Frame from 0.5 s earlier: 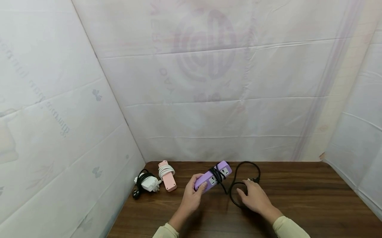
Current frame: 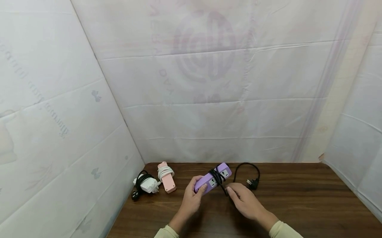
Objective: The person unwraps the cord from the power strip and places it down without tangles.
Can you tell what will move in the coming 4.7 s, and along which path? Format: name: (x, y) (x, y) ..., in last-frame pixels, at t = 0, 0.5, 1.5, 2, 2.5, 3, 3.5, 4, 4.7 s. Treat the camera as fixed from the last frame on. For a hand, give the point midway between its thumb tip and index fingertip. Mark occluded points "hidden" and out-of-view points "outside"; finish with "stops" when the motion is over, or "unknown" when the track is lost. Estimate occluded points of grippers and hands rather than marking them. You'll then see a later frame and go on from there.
purple power strip with black cord: (213, 179) (213, 179) (214, 179) (214, 180) (215, 181) (215, 182) (213, 182) (210, 177) (203, 172)
left hand: (202, 182) (202, 182) (203, 182) (203, 182) (204, 184) (203, 185) (202, 185) (198, 180) (192, 177)
right hand: (222, 190) (219, 194) (223, 192) (225, 190) (226, 186) (230, 181) (237, 176) (241, 180) (235, 178)

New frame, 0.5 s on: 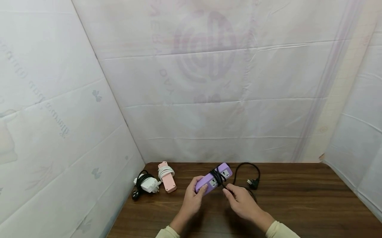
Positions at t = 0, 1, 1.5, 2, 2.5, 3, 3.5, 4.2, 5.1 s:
purple power strip with black cord: (214, 179) (215, 179) (215, 180) (215, 181) (215, 182) (214, 182) (210, 177) (204, 172) (210, 175)
left hand: (203, 182) (204, 182) (203, 182) (204, 184) (204, 185) (202, 184) (198, 180) (192, 176) (198, 178)
right hand: (219, 194) (224, 192) (225, 190) (227, 186) (231, 181) (238, 177) (241, 180) (236, 178) (213, 189)

